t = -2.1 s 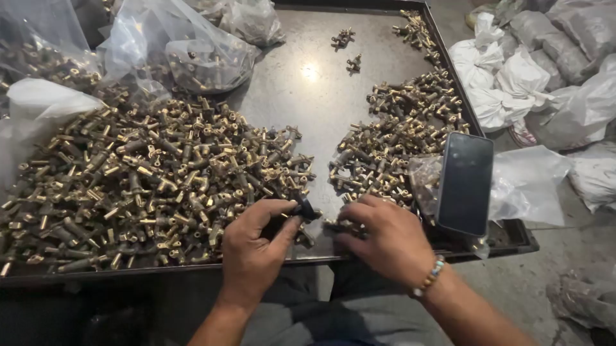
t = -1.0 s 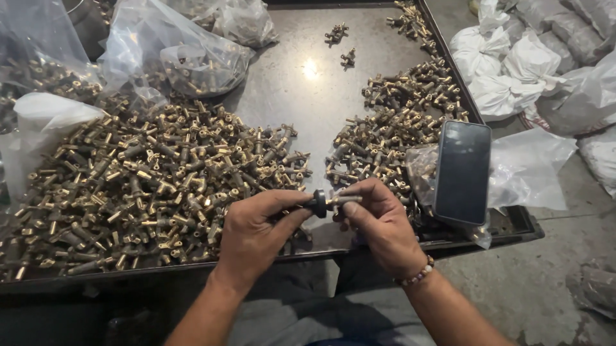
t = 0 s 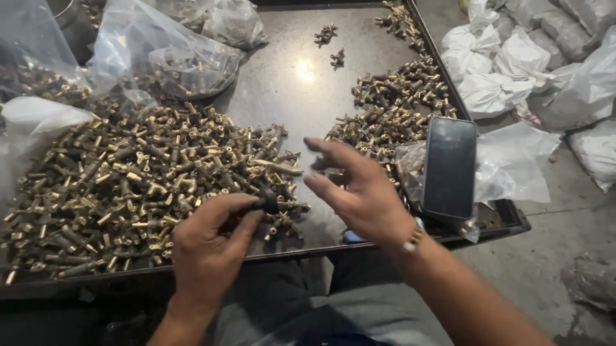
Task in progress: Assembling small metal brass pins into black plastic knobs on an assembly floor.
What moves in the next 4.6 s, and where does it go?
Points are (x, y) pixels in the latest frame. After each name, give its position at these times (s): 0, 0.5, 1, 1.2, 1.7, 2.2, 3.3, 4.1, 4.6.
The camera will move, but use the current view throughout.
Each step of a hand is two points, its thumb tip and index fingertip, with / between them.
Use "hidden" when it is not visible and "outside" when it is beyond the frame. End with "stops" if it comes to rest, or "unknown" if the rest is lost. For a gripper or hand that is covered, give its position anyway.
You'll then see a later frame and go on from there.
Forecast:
black plastic knob: (268, 201) (297, 207) (317, 201) (318, 203) (320, 206) (315, 214) (296, 190) (311, 219) (313, 205)
brass valve pin: hidden (334, 165) (336, 195) (336, 196) (336, 207) (334, 210) hidden hidden hidden
brass valve pin: hidden hidden hidden hidden hidden hidden (329, 171) (325, 215) (341, 203)
left hand: (256, 213)/(250, 199) (287, 214)/(281, 201) (303, 209)/(303, 195) (307, 214)/(307, 198) (307, 216)/(307, 201) (302, 228)/(304, 211) (288, 201)/(282, 187) (300, 224)/(305, 218) (306, 218)/(306, 204)
right hand: (316, 169)/(311, 149) (329, 173)/(340, 165) (343, 179)/(342, 195) (343, 179)/(343, 195) (337, 192)/(335, 203) (335, 202)/(337, 221) (336, 181)/(334, 174) (334, 220)/(328, 208) (348, 195)/(343, 200)

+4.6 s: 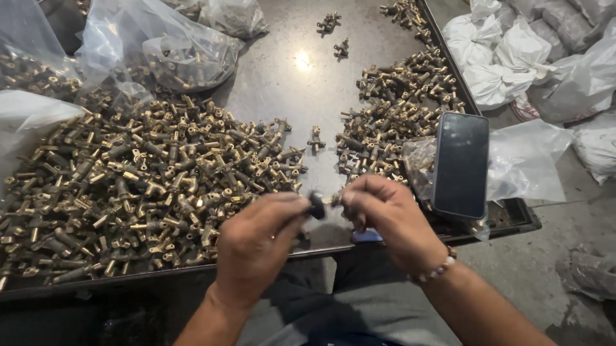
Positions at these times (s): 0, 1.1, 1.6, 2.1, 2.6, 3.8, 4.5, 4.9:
black plastic knob: (315, 206) (301, 199) (313, 205) (318, 207) (278, 192) (315, 194) (317, 215) (322, 210)
brass valve pin: (316, 140) (333, 189) (330, 206) (335, 208) hidden hidden hidden hidden
brass valve pin: hidden hidden hidden hidden hidden (341, 191) (337, 215) (346, 205)
left hand: (307, 220)/(307, 206) (290, 208)/(287, 192) (302, 213)/(300, 197) (303, 216)/(303, 197) (266, 204)/(258, 191) (301, 202)/(300, 186) (308, 219)/(313, 211) (314, 223)/(315, 206)
right hand: (350, 193)/(344, 198) (344, 186)/(344, 177) (340, 209)/(336, 199) (343, 205)/(335, 200) (337, 140)/(337, 113) (358, 196)/(350, 187) (352, 222)/(349, 210) (356, 197)/(349, 201)

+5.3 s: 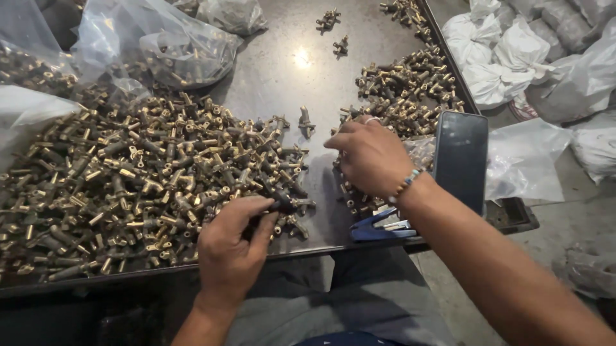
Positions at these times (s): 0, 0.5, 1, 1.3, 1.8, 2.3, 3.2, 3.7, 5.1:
black plastic knob: (283, 204) (291, 206) (322, 192) (319, 202) (325, 207) (278, 181) (271, 194) (306, 201) (319, 216)
brass valve pin: hidden (345, 134) (350, 189) (346, 202) (343, 208) (309, 172) hidden hidden hidden
brass valve pin: hidden hidden hidden hidden hidden hidden (308, 155) (330, 200) (338, 217)
left hand: (273, 214)/(266, 202) (281, 217)/(276, 204) (312, 202)/(311, 184) (307, 210)/(309, 195) (311, 214)/(312, 199) (269, 197)/(263, 184) (261, 208)/(254, 192) (295, 209)/(295, 193) (306, 225)/(306, 205)
right hand: (342, 159)/(326, 146) (342, 147)/(346, 141) (364, 190)/(354, 180) (359, 212)/(354, 199) (355, 213)/(349, 206) (326, 166)/(317, 158) (315, 163)/(311, 152) (338, 212)/(328, 193) (344, 215)/(335, 217)

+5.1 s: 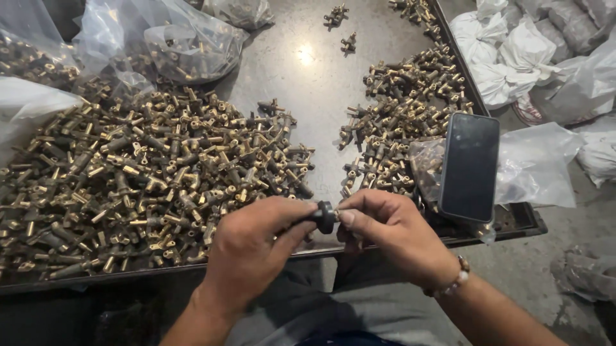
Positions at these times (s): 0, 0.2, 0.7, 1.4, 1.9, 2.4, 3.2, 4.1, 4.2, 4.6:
black plastic knob: (323, 217) (323, 213) (302, 210) (313, 194) (325, 205) (331, 216) (303, 206) (324, 204) (326, 207) (323, 217)
brass valve pin: hidden hidden hidden (344, 195) (345, 205) (352, 217) hidden hidden hidden hidden
brass valve pin: hidden hidden hidden hidden hidden hidden hidden (353, 201) (353, 202) (344, 214)
left hand: (310, 226)/(310, 206) (307, 229)/(311, 211) (293, 219)/(287, 207) (303, 203)/(300, 189) (313, 211)/(311, 194) (316, 224)/(317, 210) (292, 215)/(285, 202) (313, 213)/(313, 200) (314, 215)/(314, 200) (309, 217)/(315, 204)
right hand: (348, 216)/(339, 217) (352, 207)/(348, 215) (340, 130)/(326, 125) (356, 194)/(348, 183) (349, 212)/(347, 197) (352, 219)/(348, 210) (354, 176)/(337, 164) (367, 205)/(362, 191) (365, 207)/(362, 193) (354, 226)/(353, 210)

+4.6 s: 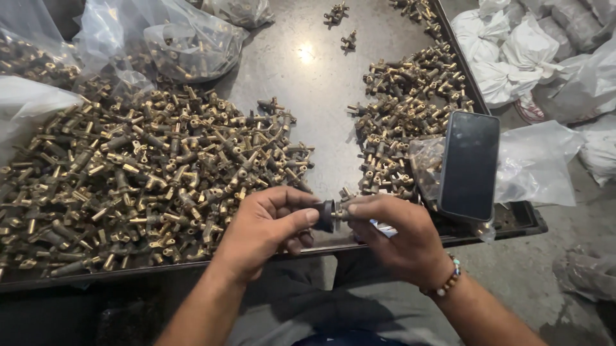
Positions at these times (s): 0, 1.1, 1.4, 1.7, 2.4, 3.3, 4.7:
black plastic knob: (324, 216) (310, 209) (318, 214) (322, 206) (337, 214) (288, 198) (330, 202)
brass valve pin: hidden (355, 202) (361, 199) (368, 200) (356, 215) (289, 144) hidden
left hand: (311, 216)/(317, 203) (302, 221)/(295, 208) (309, 224)/(304, 210) (311, 216)/(307, 201) (325, 222)/(327, 207) (278, 209)/(270, 198) (319, 211)/(318, 201)
right hand: (356, 225)/(355, 209) (358, 178)/(365, 169) (357, 209)/(368, 202) (375, 204)/(368, 190) (361, 213)/(349, 220) (324, 181)/(316, 146) (375, 196)/(367, 187)

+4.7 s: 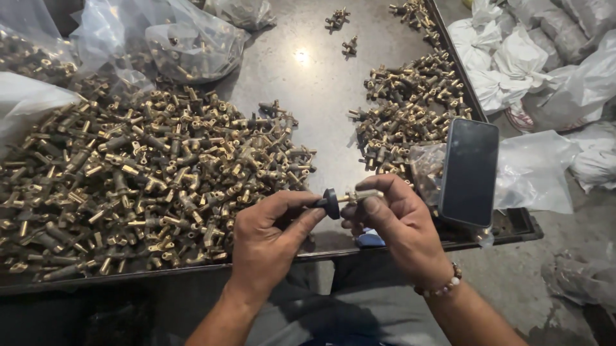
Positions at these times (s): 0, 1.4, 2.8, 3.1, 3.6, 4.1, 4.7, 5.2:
black plastic knob: (329, 204) (349, 228) (327, 205) (338, 211) (333, 220) (331, 209) (309, 211) (314, 213)
brass valve pin: (359, 197) (366, 231) hidden hidden hidden hidden hidden hidden
brass valve pin: hidden hidden (362, 206) (358, 210) (350, 216) (358, 208) hidden hidden
left hand: (319, 213)/(318, 203) (334, 240)/(337, 227) (316, 216)/(313, 201) (325, 221)/(325, 205) (318, 225)/(322, 215) (324, 229)/(324, 214) (303, 220)/(297, 209) (308, 224)/(304, 214)
right hand: (374, 199)/(366, 190) (375, 226)/(364, 227) (372, 214)/(365, 197) (373, 202)/(358, 212) (356, 218)/(347, 212) (366, 197)/(360, 226) (362, 113)/(360, 102) (352, 189)/(343, 167)

